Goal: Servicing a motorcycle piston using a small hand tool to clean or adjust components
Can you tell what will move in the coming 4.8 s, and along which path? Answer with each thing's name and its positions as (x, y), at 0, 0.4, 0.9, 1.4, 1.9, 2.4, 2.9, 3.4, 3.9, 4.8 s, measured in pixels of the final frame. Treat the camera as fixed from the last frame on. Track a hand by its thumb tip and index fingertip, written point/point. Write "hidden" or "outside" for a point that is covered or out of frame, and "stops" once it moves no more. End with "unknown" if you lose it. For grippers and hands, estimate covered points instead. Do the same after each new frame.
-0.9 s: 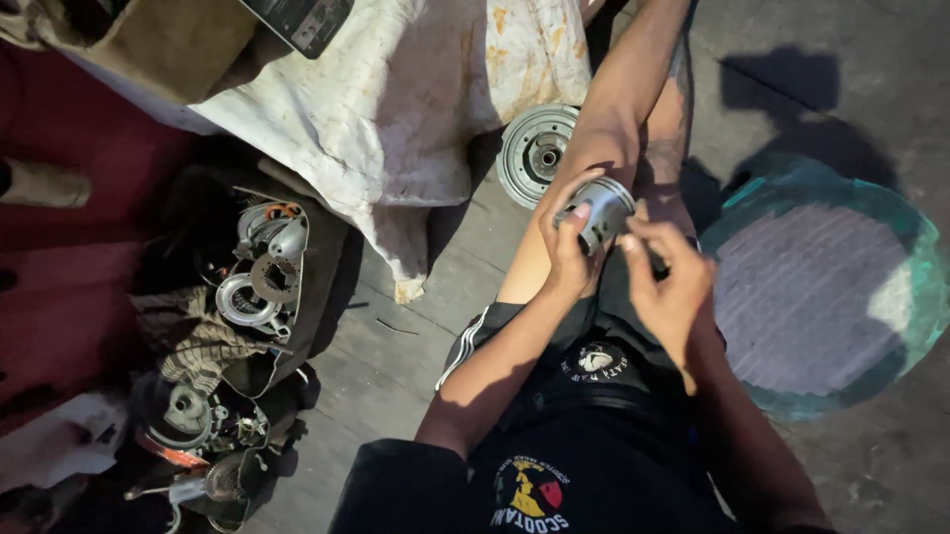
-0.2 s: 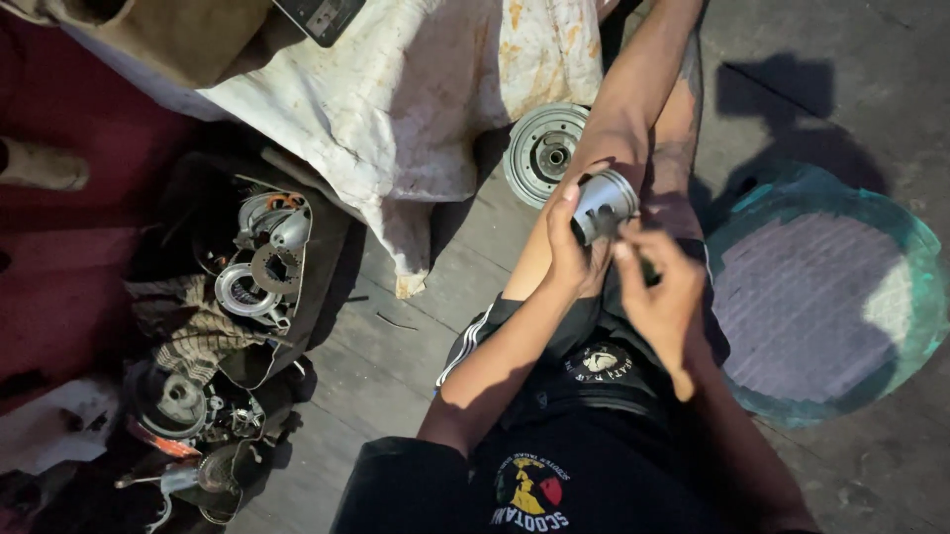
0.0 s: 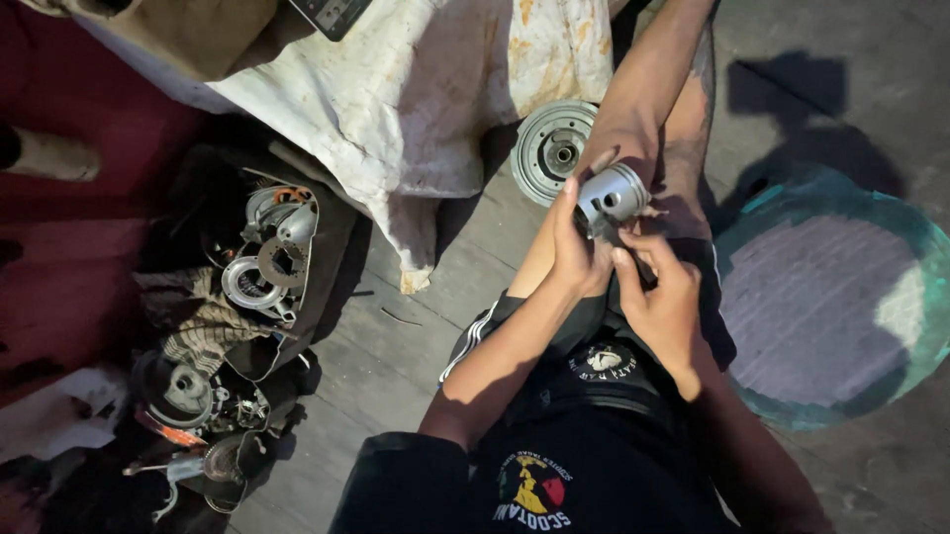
silver metal piston: (610, 197) (632, 212) (610, 197) (613, 199) (610, 200) (607, 201) (608, 198) (616, 198) stops
small dark cleaning brush: (622, 246) (673, 222) (655, 224) (664, 227) (660, 227) (624, 252) (621, 248) (634, 247) (657, 229) (631, 242)
left hand: (573, 167)/(610, 159) (608, 188)/(634, 186) (563, 182)/(616, 181) (583, 181)/(619, 181) (587, 184)/(627, 182) (577, 182)/(623, 185) (587, 185)/(615, 186) (589, 177)/(615, 180) (584, 172)/(623, 177) (593, 174)/(615, 176)
right hand: (629, 241)/(628, 230) (667, 226)/(664, 213) (643, 232)/(639, 217) (649, 233)/(646, 222) (651, 232)/(646, 222) (626, 250)/(625, 240) (622, 247)/(620, 236) (627, 246)/(625, 233) (643, 235)/(642, 226) (636, 242)/(634, 230)

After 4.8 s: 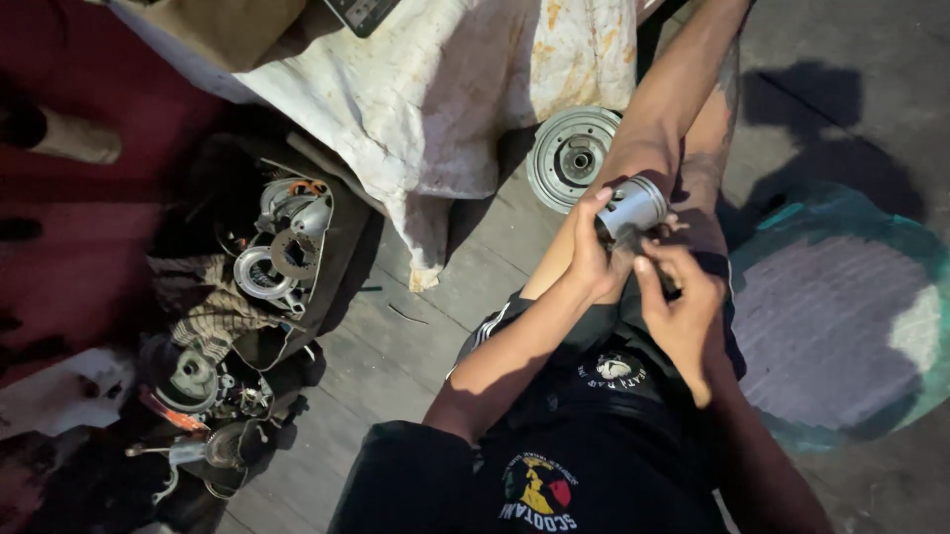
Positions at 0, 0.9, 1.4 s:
small dark cleaning brush: (644, 255) (673, 239) (651, 255)

